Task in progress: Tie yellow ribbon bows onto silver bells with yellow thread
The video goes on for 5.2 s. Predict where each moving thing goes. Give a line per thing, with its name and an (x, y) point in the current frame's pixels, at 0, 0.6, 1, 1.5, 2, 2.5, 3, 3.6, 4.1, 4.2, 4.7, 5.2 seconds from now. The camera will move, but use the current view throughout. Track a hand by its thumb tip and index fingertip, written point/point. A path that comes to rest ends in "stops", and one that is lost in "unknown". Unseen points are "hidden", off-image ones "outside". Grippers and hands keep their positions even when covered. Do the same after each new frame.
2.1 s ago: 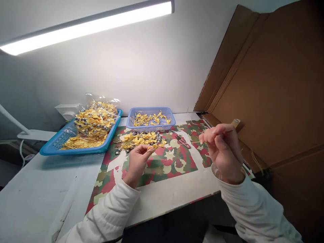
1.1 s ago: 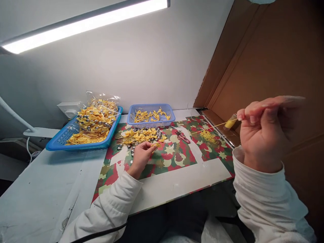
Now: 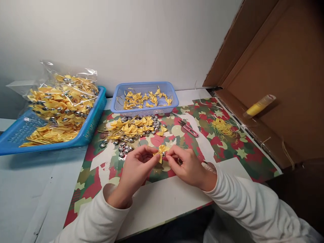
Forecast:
left hand: (163, 155)/(158, 154) (161, 155)/(157, 156) (161, 154)/(157, 159) (161, 154)/(159, 161) (159, 155)/(159, 160) (159, 154)/(159, 162) (160, 154)/(159, 161) (160, 154)/(159, 161) (161, 155)/(161, 163) (161, 155)/(160, 163) (161, 155)/(161, 163) (156, 155)/(156, 161)

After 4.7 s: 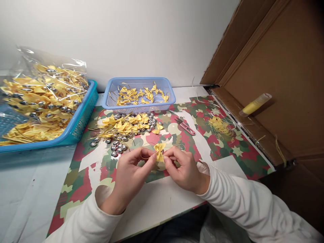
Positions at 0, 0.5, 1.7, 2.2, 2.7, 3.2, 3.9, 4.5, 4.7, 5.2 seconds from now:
left hand: (156, 154)/(156, 162) (151, 155)/(151, 161) (154, 153)/(151, 162) (154, 154)/(149, 166) (156, 155)/(153, 165) (160, 153)/(157, 160) (159, 152)/(155, 157) (162, 156)/(158, 161) (160, 154)/(157, 160) (159, 158)/(160, 160)
right hand: (166, 159)/(166, 164) (165, 160)/(166, 165) (167, 160)/(166, 165) (167, 160)/(166, 165) (166, 159)/(165, 165) (164, 155)/(163, 159) (162, 157)/(160, 164) (161, 157)/(162, 165) (162, 155)/(164, 161) (166, 154)/(162, 156)

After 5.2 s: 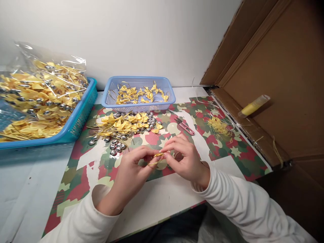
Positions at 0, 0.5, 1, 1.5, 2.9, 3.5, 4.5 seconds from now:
yellow ribbon bow with silver bell: (158, 156) (154, 159) (152, 160) (152, 158) (160, 158) (159, 155) (155, 151)
yellow thread with needle: (163, 153) (160, 155) (159, 156) (159, 154) (187, 135) (192, 132) (177, 149)
left hand: (158, 157)/(159, 159) (155, 158)/(158, 160) (156, 158)/(158, 162) (155, 158)/(156, 163) (154, 160)/(155, 163) (156, 156)/(153, 162) (151, 154)/(149, 158)
right hand: (165, 153)/(161, 155) (162, 153)/(160, 159) (160, 154)/(160, 159) (161, 154)/(160, 159) (229, 116)/(229, 119) (230, 111)/(229, 114) (188, 135)/(188, 138)

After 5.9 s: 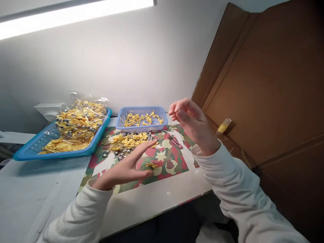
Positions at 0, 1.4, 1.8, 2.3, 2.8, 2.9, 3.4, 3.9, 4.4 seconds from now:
yellow thread with needle: (169, 116) (144, 146) (146, 148) (148, 151) (149, 150) (148, 151) (147, 152) (147, 152) (148, 147)
left hand: (152, 170)/(159, 144) (145, 146)/(148, 156) (147, 152)/(146, 165) (149, 158)/(142, 172) (145, 149)/(144, 165) (144, 149)/(143, 164) (141, 147)/(139, 163) (142, 147)/(140, 162) (143, 148)/(147, 158)
right hand: (176, 108)/(176, 112) (151, 151)/(142, 146) (148, 151)/(143, 144) (151, 149)/(147, 151) (150, 154)/(149, 149) (148, 156)/(148, 150) (147, 160)/(145, 151) (150, 154)/(146, 151) (153, 146)/(150, 146)

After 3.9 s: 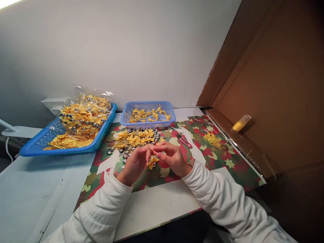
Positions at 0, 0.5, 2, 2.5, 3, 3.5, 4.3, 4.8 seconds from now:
yellow ribbon bow with silver bell: (152, 162) (152, 162) (152, 162) (152, 162) (164, 158) stops
yellow thread with needle: (153, 152) (155, 146) (165, 137) (168, 137) (180, 132) (193, 127) (180, 134) (166, 152)
left hand: (148, 146)/(146, 163) (149, 147)/(153, 159) (154, 156)/(157, 154) (159, 150)/(160, 152) (160, 163)/(161, 164) (161, 164)/(162, 163) (162, 162)/(162, 162) (162, 160)/(161, 162)
right hand: (157, 154)/(152, 151) (160, 145)/(157, 145) (173, 134)/(171, 136) (171, 134)/(170, 136) (193, 120)/(191, 122) (207, 115)/(208, 115) (183, 133)/(183, 130) (166, 154)/(166, 157)

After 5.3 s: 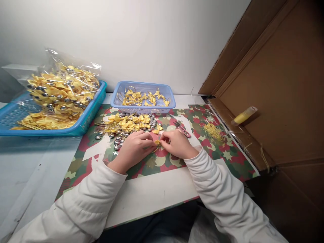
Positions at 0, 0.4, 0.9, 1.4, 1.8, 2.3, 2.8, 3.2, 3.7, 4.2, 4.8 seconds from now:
yellow ribbon bow with silver bell: (157, 143) (157, 144) (159, 143) (160, 145) (160, 144) (160, 144) (160, 144) (159, 146) (156, 141) (157, 137) (157, 136)
yellow thread with needle: (160, 138) (159, 138) (161, 136) (160, 139) (160, 138) (161, 137) (161, 137) (162, 134) (164, 129) (160, 135) (161, 138)
left hand: (157, 145)/(154, 149) (156, 145)/(158, 142) (156, 145)/(155, 147) (158, 144)/(160, 143) (156, 144)/(156, 147) (154, 146)/(156, 145) (156, 145)/(157, 145) (157, 143)/(157, 146) (160, 138)/(157, 141) (156, 140)/(155, 138) (156, 144)/(153, 147)
right hand: (162, 141)/(161, 144) (161, 141)/(160, 144) (163, 137)/(162, 140) (161, 139)/(160, 143) (160, 138)/(162, 142) (162, 136)/(164, 141) (162, 137)/(164, 141) (165, 132)/(164, 136) (166, 129)/(165, 126) (159, 138)/(161, 138) (160, 137)/(166, 144)

